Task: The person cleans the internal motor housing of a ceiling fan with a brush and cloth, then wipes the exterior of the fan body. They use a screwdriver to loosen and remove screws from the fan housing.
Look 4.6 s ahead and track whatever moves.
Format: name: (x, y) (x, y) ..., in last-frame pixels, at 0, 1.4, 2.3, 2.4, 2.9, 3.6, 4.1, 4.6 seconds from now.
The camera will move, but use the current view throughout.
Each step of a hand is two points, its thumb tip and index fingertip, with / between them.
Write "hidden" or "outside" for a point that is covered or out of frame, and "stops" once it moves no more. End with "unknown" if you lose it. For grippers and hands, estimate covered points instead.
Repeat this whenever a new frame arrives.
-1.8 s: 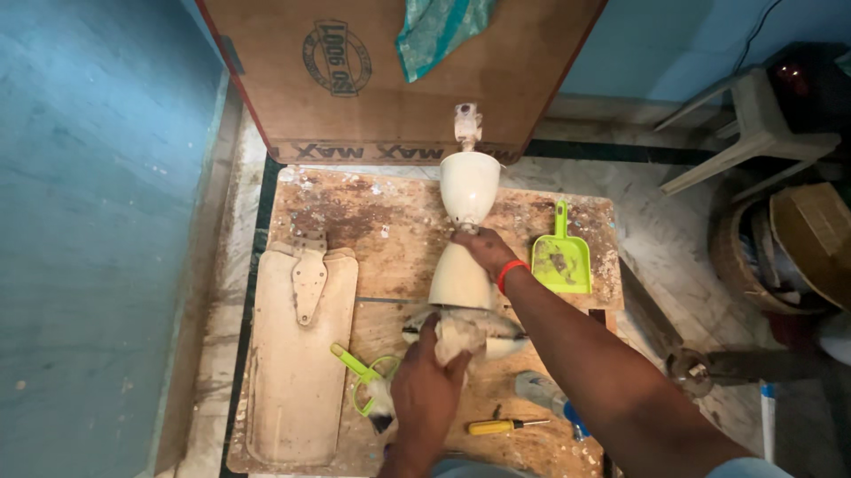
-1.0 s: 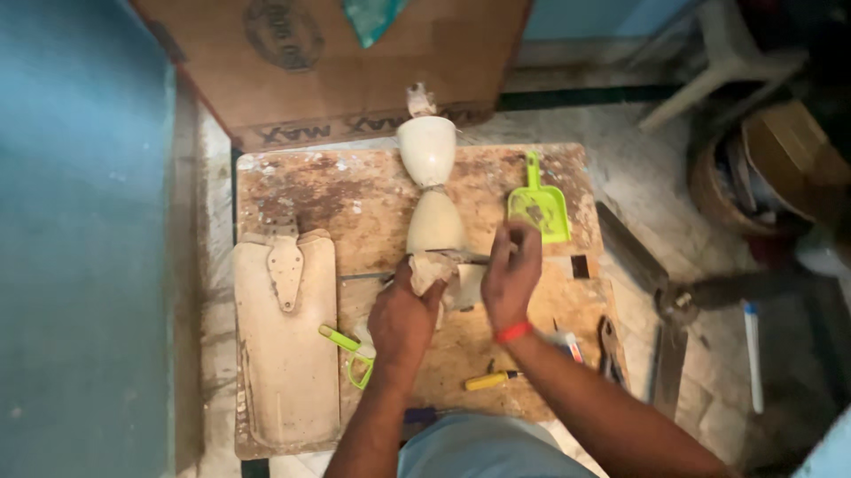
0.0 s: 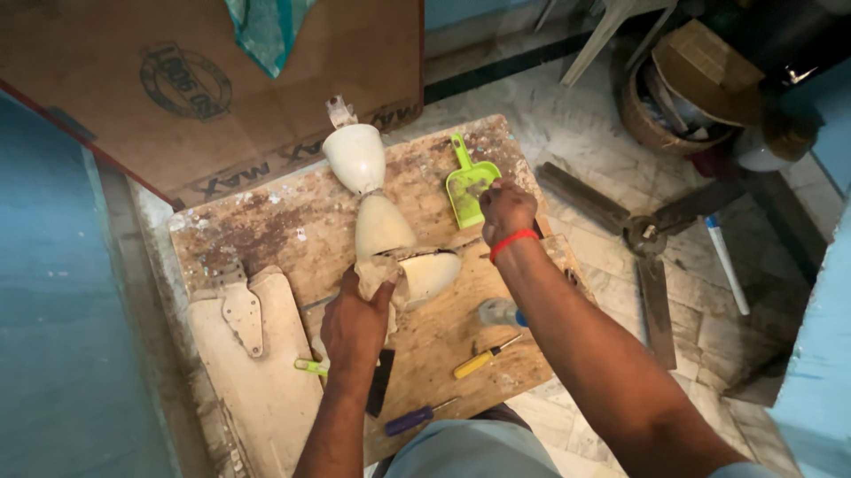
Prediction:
cream ceiling fan body: (386, 239) (373, 263) (359, 264) (355, 263) (355, 262) (355, 256) (357, 250) (365, 260)
dirty white cloth: (379, 276) (373, 332) (368, 351) (372, 344) (382, 349) (367, 340) (349, 323) (416, 305)
left hand: (392, 283)/(359, 269) (391, 345)/(361, 331) (399, 306)/(362, 311) (392, 309)/(364, 312) (442, 290)/(394, 279) (421, 298)/(373, 295) (405, 289)/(362, 275) (351, 305)/(348, 293)
right hand: (501, 177)/(500, 174) (398, 278)/(375, 258) (370, 269)/(352, 267) (367, 265)/(351, 264) (373, 265)/(355, 263) (373, 261)/(356, 260) (376, 262)/(359, 258) (403, 260)/(382, 255)

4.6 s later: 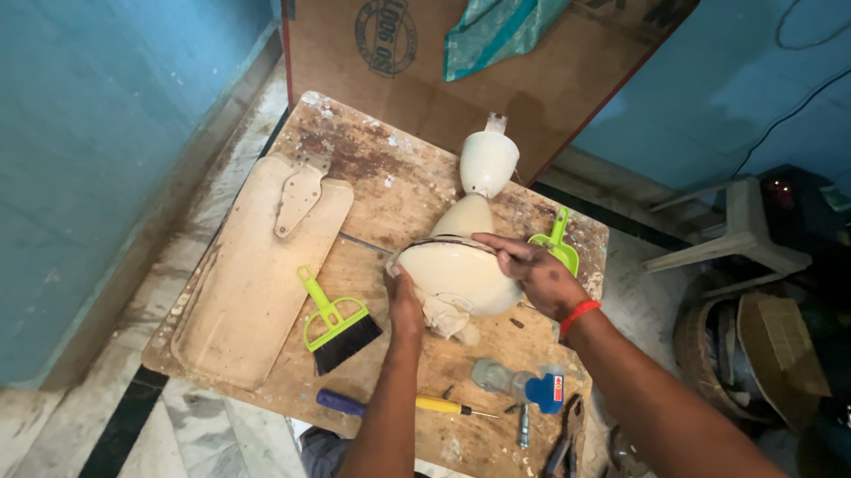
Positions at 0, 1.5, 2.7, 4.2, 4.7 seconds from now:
cream ceiling fan body: (463, 232) (451, 229) (454, 226) (497, 235) (505, 239)
dirty white cloth: (443, 316) (359, 254) (471, 315) (431, 370) (431, 370)
spray bottle with blue nozzle: (520, 384) (520, 384) (520, 384) (520, 384) (540, 366)
left hand: (397, 269)/(395, 262) (454, 253)/(416, 214) (430, 289)/(444, 281) (468, 289)/(514, 249) (454, 272)/(502, 243)
right hand: (495, 256)/(476, 241) (478, 290)/(473, 252) (464, 245)/(452, 232) (555, 295)/(547, 268) (521, 371)/(525, 336)

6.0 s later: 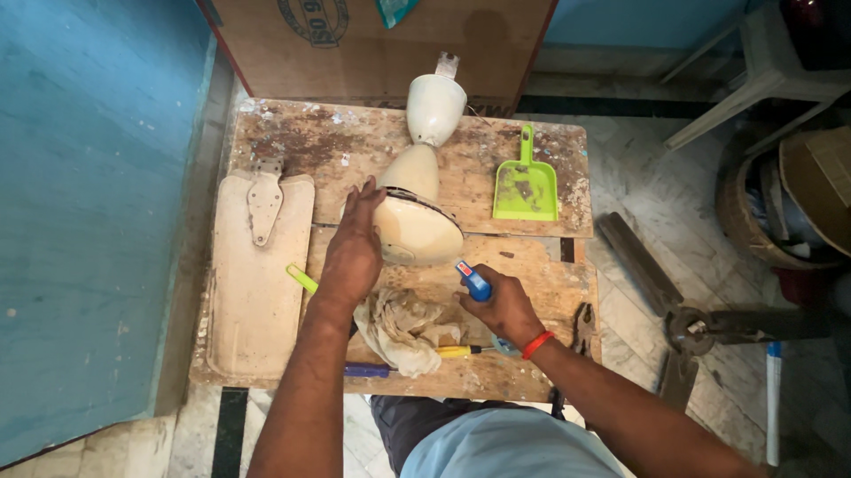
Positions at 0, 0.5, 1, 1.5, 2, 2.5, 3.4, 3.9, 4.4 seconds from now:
cream ceiling fan body: (412, 189) (409, 186) (410, 190) (413, 190) (408, 188) (400, 191) (369, 194) (372, 191) (372, 188)
dirty white cloth: (406, 328) (406, 328) (406, 328) (406, 328) (406, 328) (406, 328) (355, 261) (394, 265) (458, 257)
spray bottle with blue nozzle: (479, 289) (450, 275) (403, 274) (395, 274) (480, 286) (499, 287) stops
left hand: (371, 230)/(381, 190) (364, 235)/(390, 194) (383, 210)/(396, 195) (384, 210)/(397, 193) (388, 211)/(396, 194) (383, 213)/(389, 190) (370, 281)/(334, 254) (365, 263)/(359, 254) (430, 251)/(437, 230)
right hand: (456, 297)/(468, 282) (425, 284)/(439, 266) (391, 285)/(402, 267) (384, 286)/(397, 270) (453, 299)/(461, 266) (521, 295)/(549, 244) (389, 221)/(373, 189) stops

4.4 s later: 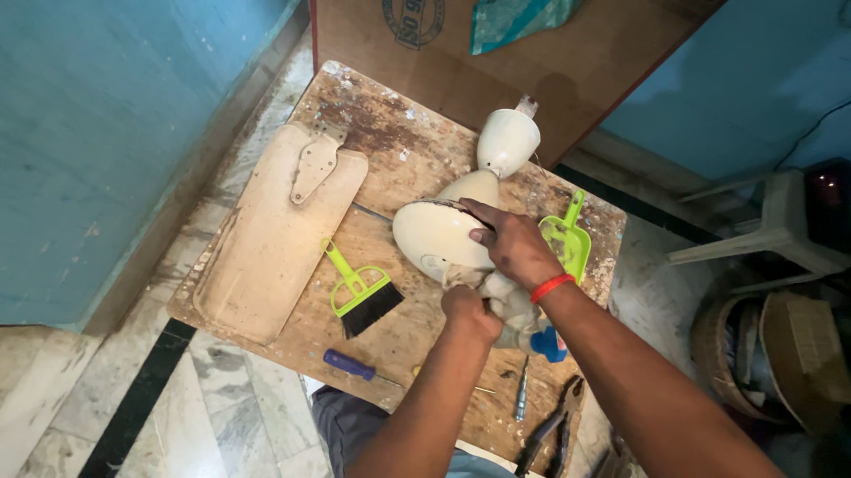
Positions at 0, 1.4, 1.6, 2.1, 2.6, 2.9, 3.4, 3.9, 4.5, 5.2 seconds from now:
dirty white cloth: (497, 295) (447, 271) (449, 248) (446, 286) (458, 261) (421, 213) (448, 289) (454, 244) (430, 279) (348, 200)
left hand: (470, 279)/(483, 262) (479, 310)/(486, 276) (460, 261)/(436, 228) (450, 307)/(430, 290) (424, 253)/(432, 246) (426, 231)/(404, 205) (449, 320)/(457, 304) (464, 253)/(451, 214) (418, 264)/(419, 265) (356, 208)/(333, 195)

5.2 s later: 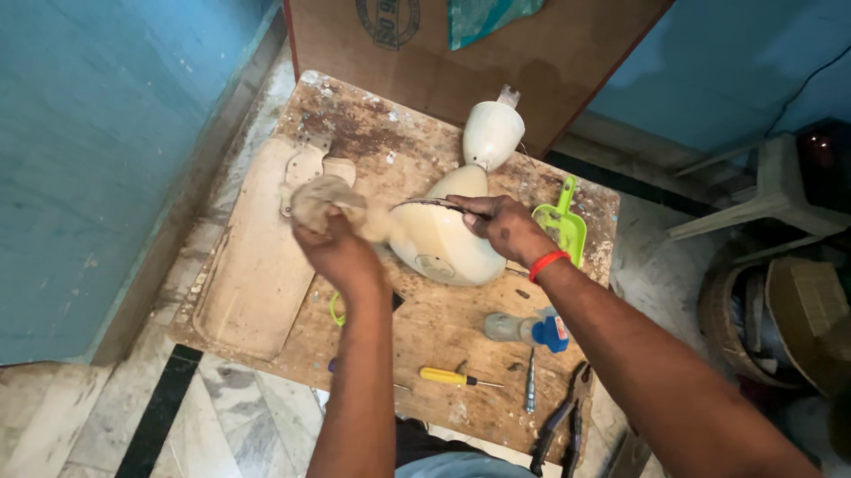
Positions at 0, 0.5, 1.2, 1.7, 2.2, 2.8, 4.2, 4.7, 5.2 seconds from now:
cream ceiling fan body: (455, 197) (455, 197) (456, 197) (463, 200) (463, 197) (464, 202) (472, 198) (474, 201) (469, 193)
dirty white cloth: (331, 207) (459, 268) (441, 292) (439, 293) (454, 308) stops
yellow screwdriver: (453, 377) (453, 377) (453, 377) (453, 377) (471, 370) (429, 336) (459, 352) stops
purple screwdriver: (334, 365) (334, 365) (334, 365) (334, 365) (334, 365) (334, 365) (414, 282) (421, 278) hidden
left hand: (340, 215)/(316, 204) (472, 304)/(479, 271) (428, 282)/(435, 278) (430, 324)/(401, 290) (452, 376)/(454, 364) (422, 349)/(416, 339) (393, 308)/(404, 279) (406, 304)/(424, 272) (437, 279)/(439, 265)

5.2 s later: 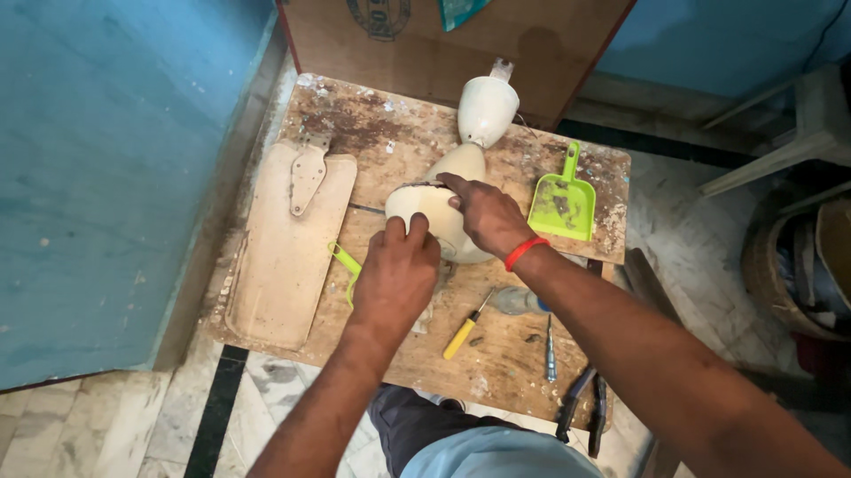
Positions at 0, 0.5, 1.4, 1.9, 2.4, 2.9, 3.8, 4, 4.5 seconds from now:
purple screwdriver: hidden hidden hidden hidden hidden hidden (401, 332) (406, 294) (415, 274)
left hand: (424, 265)/(425, 252) (421, 242)/(423, 236) (424, 274)/(424, 255) (419, 247)/(421, 248) (432, 216)/(440, 217) (400, 266)/(402, 269) (398, 351)/(400, 331) (414, 315)/(405, 287) (415, 285)/(412, 273)

